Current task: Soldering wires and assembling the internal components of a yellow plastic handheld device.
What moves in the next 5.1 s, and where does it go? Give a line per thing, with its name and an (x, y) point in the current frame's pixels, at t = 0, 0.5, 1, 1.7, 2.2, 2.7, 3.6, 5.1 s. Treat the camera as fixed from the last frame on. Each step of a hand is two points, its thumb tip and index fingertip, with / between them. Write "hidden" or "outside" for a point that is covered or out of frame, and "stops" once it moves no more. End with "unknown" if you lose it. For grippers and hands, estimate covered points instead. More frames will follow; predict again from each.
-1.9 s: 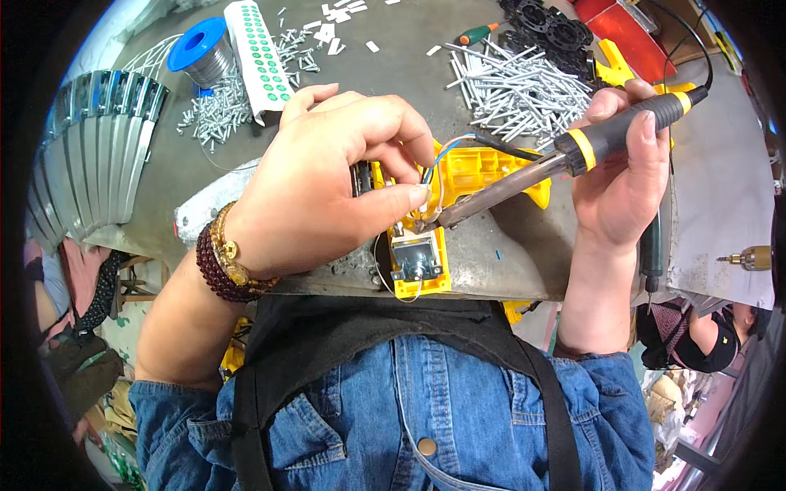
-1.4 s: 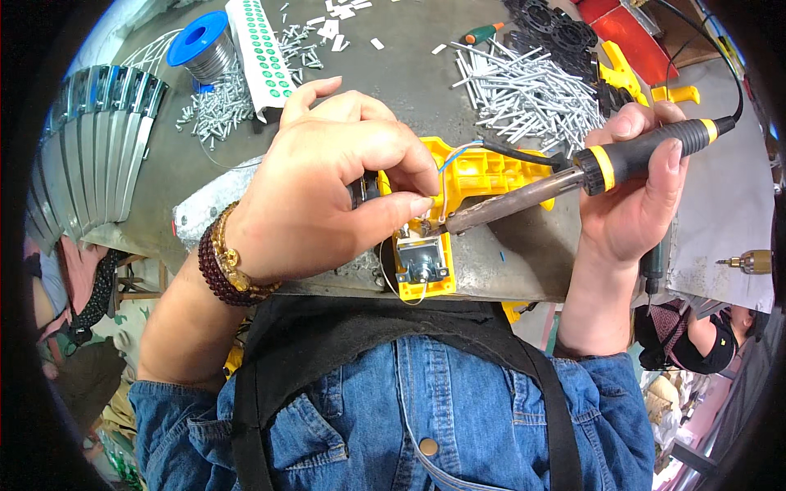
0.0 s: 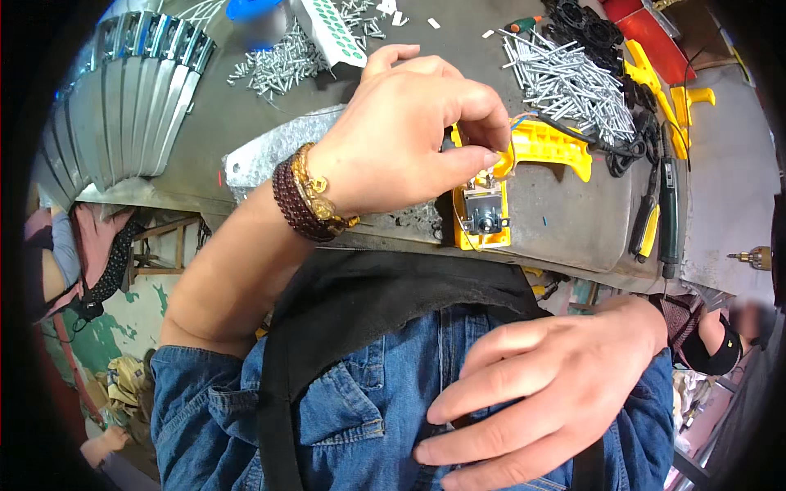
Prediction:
left hand: (469, 160)/(476, 148) (477, 154)/(485, 144) (469, 153)/(480, 144) (482, 159)/(490, 146) (466, 159)/(473, 142) (468, 152)/(475, 137) (485, 168)/(495, 158) (463, 167)/(467, 152)
right hand: (502, 458)/(472, 468) (550, 393)/(546, 395) (517, 445)/(466, 418) (480, 419)/(452, 415) (498, 467)/(446, 459) (634, 393)/(583, 409) (503, 428)/(475, 421) (491, 444)/(475, 423)

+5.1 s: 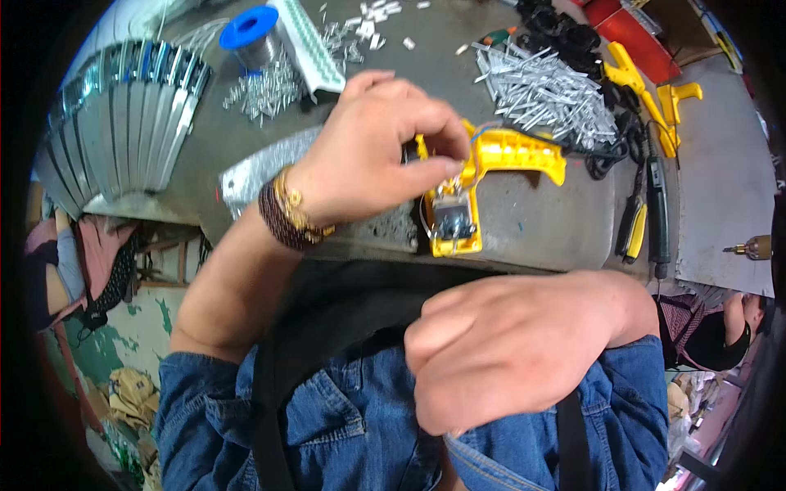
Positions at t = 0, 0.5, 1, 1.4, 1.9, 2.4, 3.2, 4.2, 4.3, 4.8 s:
left hand: (445, 173)/(448, 158) (464, 162)/(470, 146) (401, 427)/(427, 422) (422, 431)/(412, 424) (420, 448)/(410, 434) (421, 453)/(397, 447) (413, 424)/(402, 424) (378, 267)/(367, 239) (382, 188)/(383, 164) (430, 170)/(429, 151)
right hand: (465, 440)/(450, 419) (471, 430)/(459, 410) (506, 390)/(498, 398) (524, 402)/(510, 403) (502, 423)/(479, 413) (475, 425)/(457, 417) (481, 417)/(469, 401) (485, 307)/(503, 263) (483, 261)/(500, 229) (453, 247)/(471, 233)

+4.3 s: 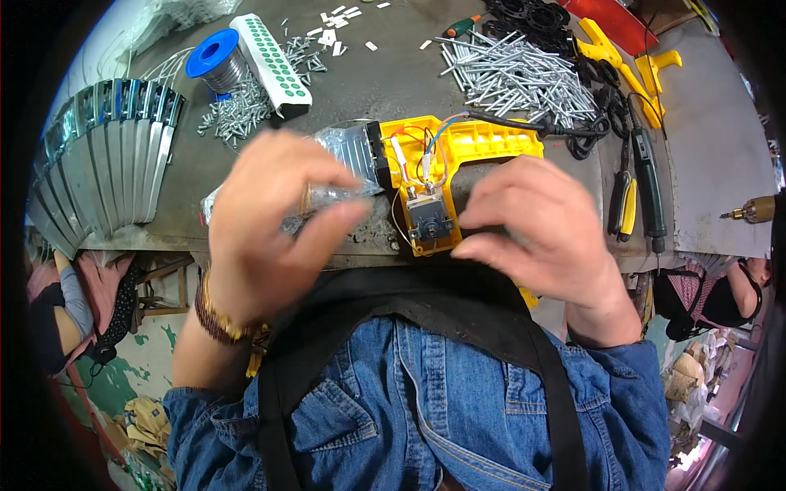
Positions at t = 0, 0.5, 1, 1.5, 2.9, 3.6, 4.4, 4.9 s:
yellow device body with bubble-wrapped blade: (413, 151) (413, 151) (413, 151) (413, 151) (413, 151) (413, 151) (413, 173) (396, 182)
metal thermostat switch: (429, 218) (426, 223) (428, 223) (424, 226) (423, 229) (425, 219) (423, 242) (423, 247)
left hand: (348, 207)/(344, 184) (396, 180)/(392, 162) (390, 204)/(397, 193) (386, 200)/(388, 189) (409, 195)/(406, 177) (408, 268)/(402, 206) (420, 262)/(432, 197) (419, 262)/(421, 215)
right hand: (459, 263)/(471, 231) (431, 252)/(446, 237) (437, 254)/(448, 240) (438, 254)/(445, 241) (437, 261)/(446, 243) (438, 240)/(453, 230) (458, 255)/(446, 239) (409, 169)/(407, 155)

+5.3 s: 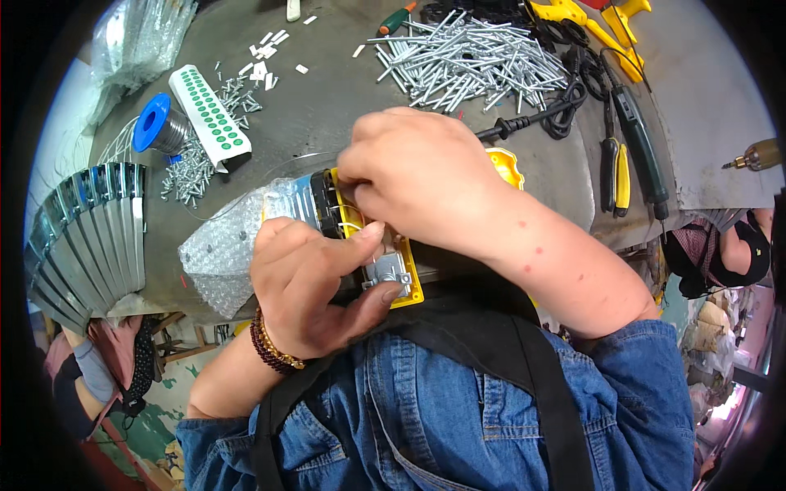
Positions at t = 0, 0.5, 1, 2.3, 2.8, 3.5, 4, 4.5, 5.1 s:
yellow device body with bubble-wrapped blade: (349, 211) (363, 200) (369, 200) (385, 175) (386, 181) (387, 192) (379, 199) (368, 213) (339, 215)
yellow plastic housing cover: (567, 12) (567, 12) (567, 12) outside (551, 344) (660, 133) (616, 146) (452, 197) (402, 215)
black power cord: (538, 118) (491, 132) (513, 163) (561, 141) stops
left hand: (388, 284)/(377, 240) (374, 265)/(375, 234) (356, 260)/(366, 215) (387, 276)/(397, 195) (377, 269)/(392, 193) (373, 259)/(389, 193) (369, 261)/(389, 192) (378, 257)/(356, 204) (368, 278)/(347, 250)
right hand: (362, 191)/(361, 177) (522, 151)/(515, 124) (526, 168)/(522, 147) outside (648, 325)/(599, 342) (590, 168)/(580, 122) (517, 125)/(513, 109) (446, 202)/(453, 128) (430, 224)/(425, 142)

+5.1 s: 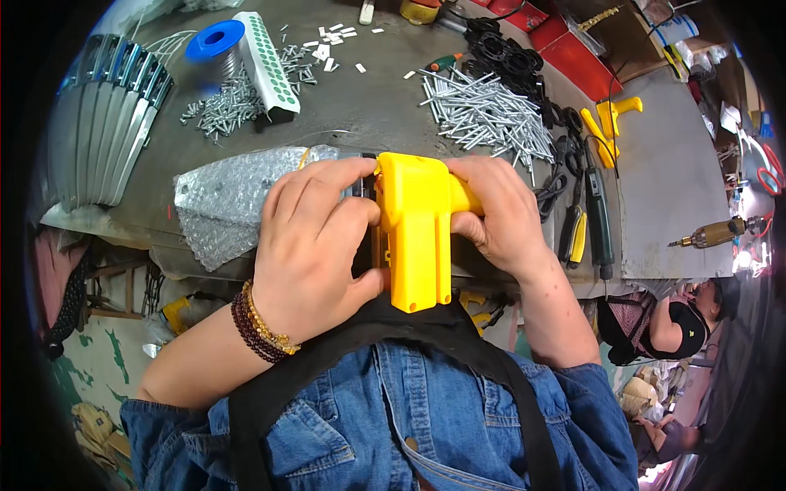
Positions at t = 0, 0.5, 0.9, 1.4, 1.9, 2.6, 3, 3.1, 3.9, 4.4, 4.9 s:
yellow device body with bubble-wrapped blade: (371, 196) (369, 196) (370, 182) (369, 191) (369, 191) (382, 181) (275, 171) (278, 167) (405, 192) (391, 202) (370, 185)
yellow plastic housing cover: (420, 215) (415, 210) (413, 210) (414, 207) (409, 209) (404, 206) (440, 203) (444, 205) (426, 200) (392, 220) (354, 207)
left hand: (368, 264)/(368, 228) (358, 292)/(359, 259) (356, 297)/(367, 255) (361, 278)/(358, 248) (354, 279)/(367, 221) (391, 204)/(409, 150) (429, 219)/(469, 161) (426, 223)/(459, 170) (412, 206)/(461, 126) (439, 157)/(440, 104) (393, 117)/(412, 92)
right hand: (437, 229)/(449, 166) (430, 250)/(445, 150) (415, 285)/(440, 140) (437, 308)/(441, 145) (427, 307)/(435, 147) (440, 159)/(448, 177) (529, 163)/(529, 153) (543, 162)/(544, 151) (531, 166)/(537, 168) (465, 181)/(482, 187) (415, 219)/(414, 212)

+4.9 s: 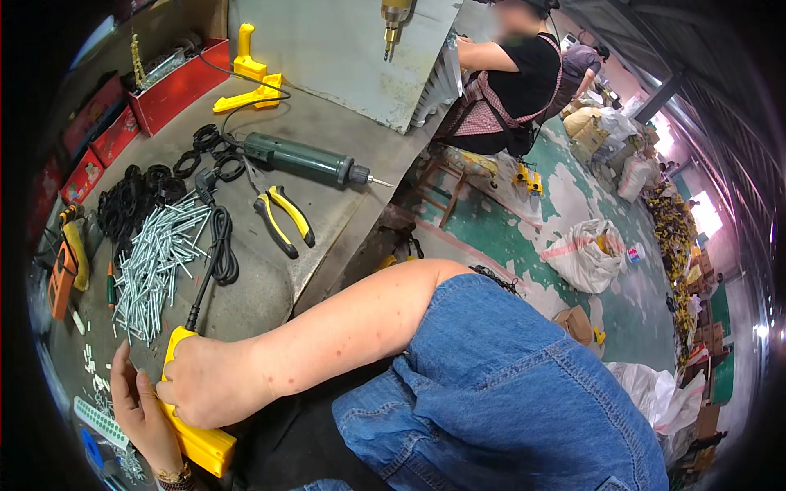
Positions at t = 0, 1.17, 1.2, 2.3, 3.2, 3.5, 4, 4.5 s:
yellow device body with bubble-wrapped blade: (174, 417) (182, 423) (179, 415) outside stops
yellow plastic housing cover: (190, 427) (186, 394) (187, 391) (202, 419) stops
short silver screw: hidden hidden hidden hidden (167, 440) (168, 424) (190, 329) hidden
left hand: (138, 372)/(125, 345) (151, 388)/(146, 375) (151, 381)/(144, 362) (119, 393)/(114, 393) (172, 453)/(158, 438) (169, 440)/(150, 419) (234, 464)/(213, 464) (121, 420)/(112, 416)
right hand: (200, 403)/(198, 396) (217, 445)/(209, 440) (222, 441)/(212, 437) (120, 380)/(116, 374) (190, 449)/(165, 433) (177, 429)/(165, 416) (198, 328)/(189, 323) (128, 366)/(121, 357)

